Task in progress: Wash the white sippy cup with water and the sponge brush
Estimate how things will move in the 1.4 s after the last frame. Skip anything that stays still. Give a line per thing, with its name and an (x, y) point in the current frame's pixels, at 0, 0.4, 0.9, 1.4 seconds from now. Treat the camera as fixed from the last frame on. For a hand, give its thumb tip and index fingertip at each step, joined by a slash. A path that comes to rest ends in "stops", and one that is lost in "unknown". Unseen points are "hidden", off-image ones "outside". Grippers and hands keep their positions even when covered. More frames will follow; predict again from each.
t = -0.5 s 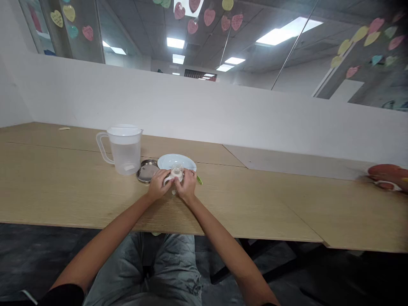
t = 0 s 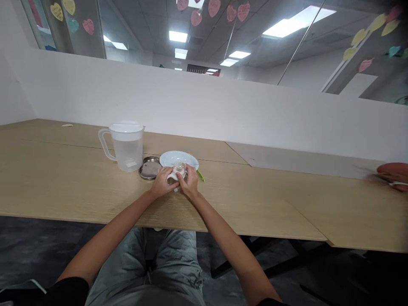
clear plastic dome cap: (181, 169) (184, 165) (197, 163) (197, 159)
right hand: (177, 173)/(180, 166) (184, 170)/(185, 163) (192, 170)/(196, 160) (193, 163)/(202, 156)

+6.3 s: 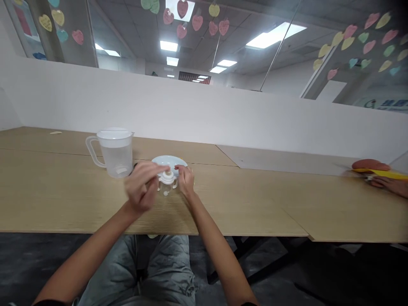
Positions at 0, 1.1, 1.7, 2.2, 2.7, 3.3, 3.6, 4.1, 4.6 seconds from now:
white spout lid with straw: (168, 175) (169, 175) (169, 175) (169, 172) (177, 166) (198, 158) (198, 158) (192, 161) (178, 166)
left hand: (161, 175)/(166, 164) (171, 185)/(166, 170) stops
right hand: (179, 168)/(173, 168) (178, 169)/(180, 161) (175, 178)/(173, 163) (171, 176)/(170, 168) (179, 170)/(179, 163) (199, 160)/(196, 158) (199, 159)/(197, 159) (193, 163)/(195, 161) (175, 169)/(178, 162)

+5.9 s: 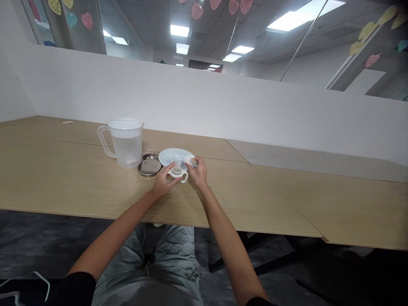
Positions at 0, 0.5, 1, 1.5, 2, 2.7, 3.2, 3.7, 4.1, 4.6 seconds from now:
translucent plastic water pitcher: (127, 143) (127, 143) (127, 143) (127, 143) (127, 143) (127, 143) (127, 143) (127, 143) (127, 145) (132, 131)
left hand: (180, 177)/(175, 162) (180, 178)/(175, 163) (180, 178)/(175, 163) (180, 178)/(175, 163) (180, 178)/(175, 163) (180, 178)/(175, 163) (181, 179)/(172, 160) (113, 145)/(102, 138) (108, 140)/(103, 138) (111, 121)/(103, 114)
right hand: (188, 162)/(193, 160) (188, 163)/(193, 162) (191, 164)/(188, 156) (191, 164)/(188, 158) (191, 165)/(186, 155) (185, 164)/(184, 161) (185, 166)/(183, 167) (186, 165)/(183, 169) (187, 165)/(183, 167) (196, 163)/(191, 162)

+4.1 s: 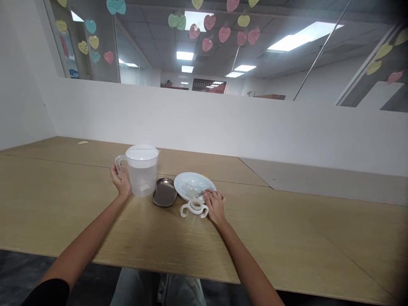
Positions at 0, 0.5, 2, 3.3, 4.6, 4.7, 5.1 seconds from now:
translucent plastic water pitcher: (142, 170) (148, 158) (171, 167) (178, 168) (160, 156) (158, 155) (154, 159)
left hand: (123, 166)/(118, 163) (129, 149)/(121, 142) (183, 149)/(186, 142) (194, 155)/(201, 148) unknown
right hand: (206, 194)/(200, 194) (216, 192)/(210, 190) (218, 196)/(213, 197) (216, 194)/(213, 197) (214, 198)/(213, 197) stops

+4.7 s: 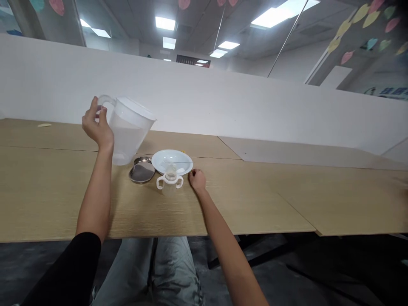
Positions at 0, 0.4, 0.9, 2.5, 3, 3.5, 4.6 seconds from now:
translucent plastic water pitcher: (129, 131) (125, 136) (125, 139) (117, 144) stops
yellow sponge brush with green handle: (185, 153) (185, 153) (185, 153) (185, 153) (185, 153) (192, 164) (192, 172)
left hand: (102, 109)/(93, 98) (102, 114)/(96, 108) (101, 124)/(95, 117) (93, 136)/(84, 129) (150, 140)/(150, 137) (178, 159)/(180, 159) (173, 185)/(171, 167)

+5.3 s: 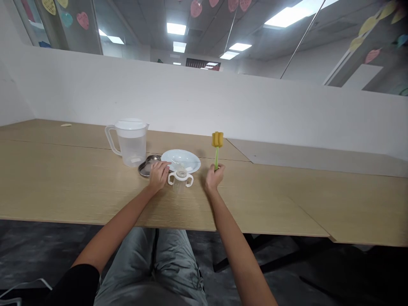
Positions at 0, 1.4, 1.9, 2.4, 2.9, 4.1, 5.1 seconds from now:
clear plastic dome cap: hidden hidden hidden hidden hidden (170, 154) (154, 158)
yellow sponge brush with green handle: (217, 153) (191, 156) (190, 156) (190, 155) (191, 156) (186, 157) (187, 156)
left hand: (168, 167)/(172, 164) (176, 166)/(179, 169) (179, 168)/(180, 166) (178, 167)/(175, 168) (174, 160)/(178, 161) (169, 154)/(169, 152) (153, 156)/(155, 158)
right hand: (215, 166)/(215, 165) (194, 166)/(194, 168) (194, 166)/(194, 168) (194, 166)/(195, 168) (195, 166)/(195, 168) (195, 166)/(196, 174) (196, 166)/(197, 173)

